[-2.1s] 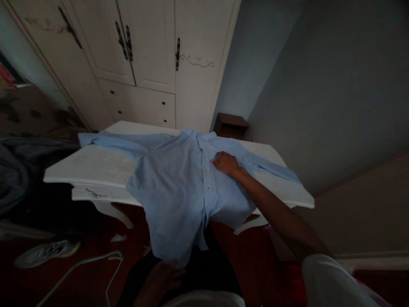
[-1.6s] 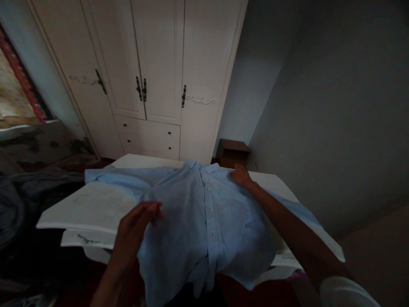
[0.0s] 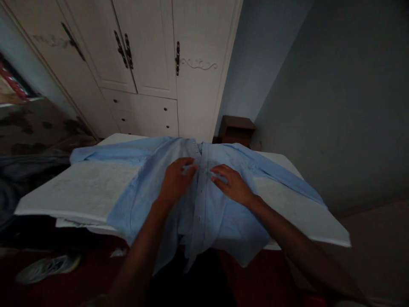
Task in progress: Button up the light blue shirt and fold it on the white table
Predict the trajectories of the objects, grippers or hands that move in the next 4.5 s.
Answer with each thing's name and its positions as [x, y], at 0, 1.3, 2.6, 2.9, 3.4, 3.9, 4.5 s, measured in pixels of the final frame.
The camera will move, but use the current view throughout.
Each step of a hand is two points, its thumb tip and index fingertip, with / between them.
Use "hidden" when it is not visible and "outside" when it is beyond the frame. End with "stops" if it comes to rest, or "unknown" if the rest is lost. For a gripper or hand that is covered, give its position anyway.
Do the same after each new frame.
light blue button-up shirt: [195, 188] [187, 199] [191, 192] [191, 197] [190, 198] [191, 193] [191, 193]
left hand: [194, 168]/[194, 164] [147, 270]/[155, 253] [146, 275]/[144, 256] [156, 283]/[153, 270] outside/[186, 297] [191, 287]/[197, 279] [179, 256]/[174, 236]
right hand: [213, 178]/[208, 173] [229, 215]/[228, 206] [231, 215]/[229, 207] [231, 216]/[229, 208] [209, 251]/[210, 244] [192, 257]/[204, 261] [192, 250]/[209, 241]

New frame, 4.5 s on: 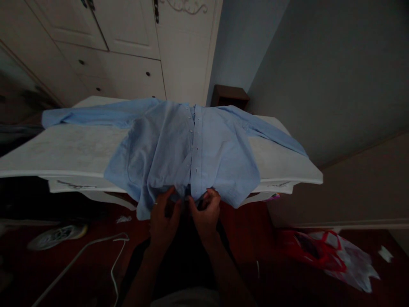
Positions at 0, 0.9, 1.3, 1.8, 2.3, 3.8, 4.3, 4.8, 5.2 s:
left hand: [180, 201]/[173, 188] [194, 203]/[198, 194] [188, 200]/[198, 212] [189, 201]/[185, 215] [180, 206]/[169, 206] [192, 197]/[196, 189] [191, 193]/[193, 190] [192, 193]/[196, 187] [200, 195]/[203, 188]
right hand: [191, 197]/[206, 190] [199, 193]/[199, 191] [204, 197]/[200, 200] [207, 197]/[204, 195] [210, 195]/[213, 194] [205, 193]/[205, 185] [203, 189]/[202, 182] [202, 188]/[202, 182] [206, 188]/[206, 181]

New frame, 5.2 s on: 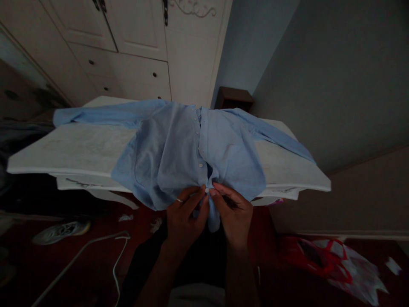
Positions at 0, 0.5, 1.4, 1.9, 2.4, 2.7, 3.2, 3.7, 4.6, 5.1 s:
left hand: [207, 198]/[210, 192] [206, 194]/[210, 190] [210, 196]/[214, 190] [205, 194]/[205, 189] [202, 192]/[202, 191] [205, 197]/[206, 193] [207, 201]/[208, 192] [199, 193]/[205, 186] [206, 195]/[210, 192] [207, 196]/[215, 194]
right hand: [212, 192]/[213, 184] [214, 191]/[216, 184] [216, 188]/[217, 181] [212, 198]/[204, 183] [209, 203]/[207, 177] [213, 196]/[211, 174] [215, 192]/[207, 194] [221, 200]/[212, 203] [226, 203]/[219, 203] [222, 200]/[216, 198]

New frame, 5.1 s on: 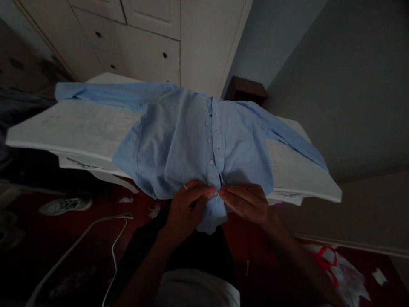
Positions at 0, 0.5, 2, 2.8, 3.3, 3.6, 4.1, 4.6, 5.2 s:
left hand: [210, 194]/[219, 193] [209, 194]/[218, 194] [208, 193]/[215, 192] [205, 193]/[216, 194] [203, 195]/[215, 195] [205, 198]/[217, 195] [215, 207]/[216, 194] [220, 207]/[212, 188] [208, 201]/[214, 191]
right hand: [226, 200]/[221, 197] [225, 198]/[221, 198] [223, 199]/[217, 197] [219, 197]/[215, 197] [218, 198]/[212, 196] [218, 198]/[213, 195] [217, 198]/[213, 193] [214, 201]/[211, 190] [214, 196]/[208, 189]

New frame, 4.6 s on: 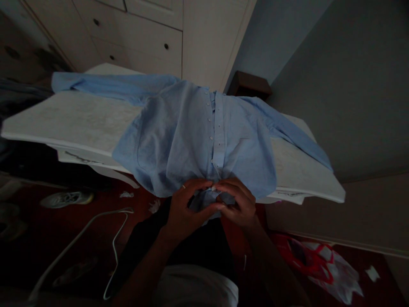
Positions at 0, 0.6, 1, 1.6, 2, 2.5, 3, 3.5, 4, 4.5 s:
left hand: [222, 205]/[215, 186] [210, 199]/[216, 189] [208, 191]/[214, 185] [207, 186]/[211, 184] [211, 187]/[214, 185] [209, 184]/[213, 184] [211, 189]/[216, 185] [212, 197]/[216, 192] [211, 192]/[216, 188] [210, 189]/[217, 185]
right hand: [217, 199]/[214, 188] [217, 194]/[211, 188] [215, 192]/[212, 185] [217, 184]/[215, 171] [220, 182]/[215, 170] [217, 186]/[214, 171] [218, 184]/[214, 174] [223, 194]/[220, 186] [223, 190]/[220, 180] [222, 188]/[219, 173]

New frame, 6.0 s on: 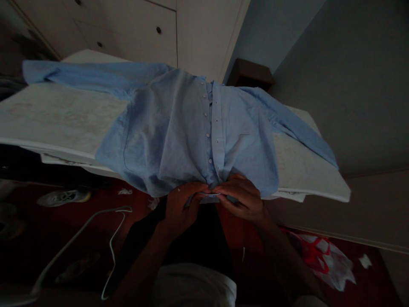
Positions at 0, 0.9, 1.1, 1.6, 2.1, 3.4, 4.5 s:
left hand: [203, 193]/[208, 190] [203, 191]/[196, 185] [205, 195]/[200, 189] [204, 196]/[200, 187] [208, 192]/[197, 186] [207, 197]/[204, 192] [148, 152]/[145, 131]
right hand: [220, 195]/[213, 191] [214, 204]/[207, 202] [219, 197]/[205, 202] [212, 198]/[208, 212] [215, 198]/[209, 207] [227, 197]/[223, 193] [271, 160]/[269, 160]

